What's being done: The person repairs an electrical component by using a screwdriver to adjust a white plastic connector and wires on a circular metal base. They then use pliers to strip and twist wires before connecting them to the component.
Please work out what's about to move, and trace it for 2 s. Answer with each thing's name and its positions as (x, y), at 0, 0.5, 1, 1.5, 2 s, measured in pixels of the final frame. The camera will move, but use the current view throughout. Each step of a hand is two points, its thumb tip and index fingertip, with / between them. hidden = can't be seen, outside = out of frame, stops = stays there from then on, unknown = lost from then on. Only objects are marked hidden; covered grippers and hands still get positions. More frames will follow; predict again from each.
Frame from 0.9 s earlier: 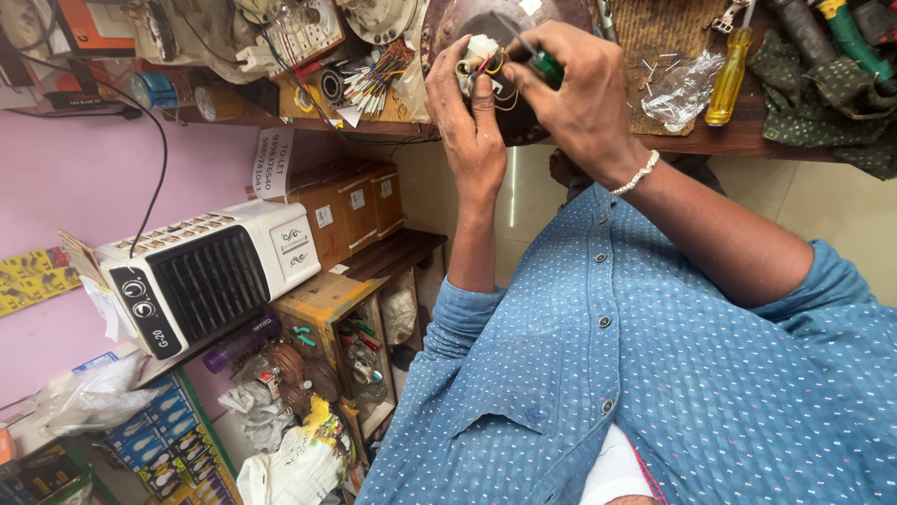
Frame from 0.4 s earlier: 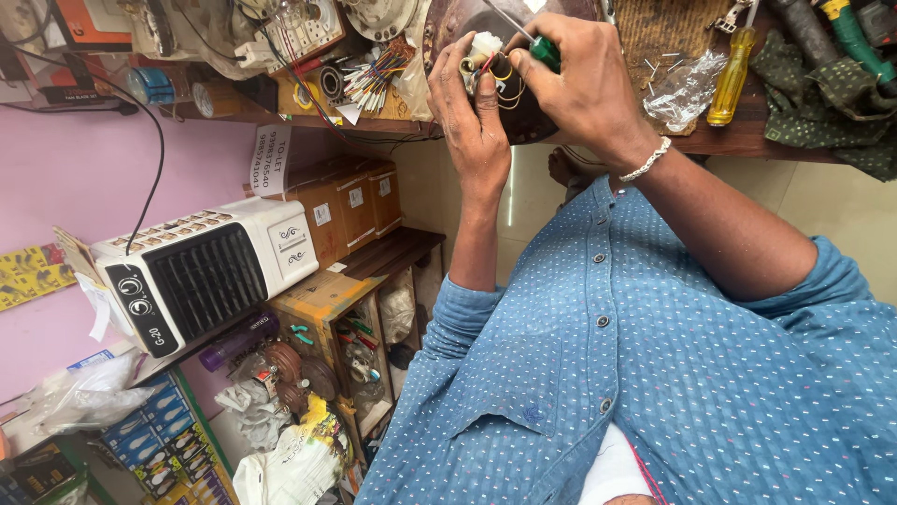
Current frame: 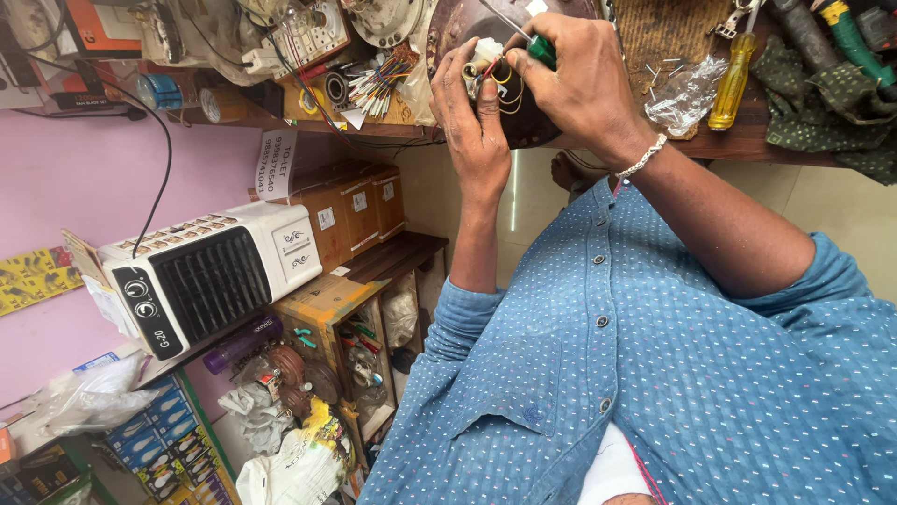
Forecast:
green-handled screwdriver: (534, 45) (544, 44) (560, 44) (545, 55) (547, 57)
white plastic connector with wires: (488, 55) (499, 57) (501, 57) stops
left hand: (490, 80)/(472, 44) (507, 84)/(484, 41) (516, 73)/(484, 35) (512, 76)/(486, 37) (512, 77)/(494, 38)
right hand: (513, 55)/(518, 47) (520, 56)/(530, 9) (531, 52)/(542, 37) (524, 63)/(538, 54) (523, 64)/(537, 58)

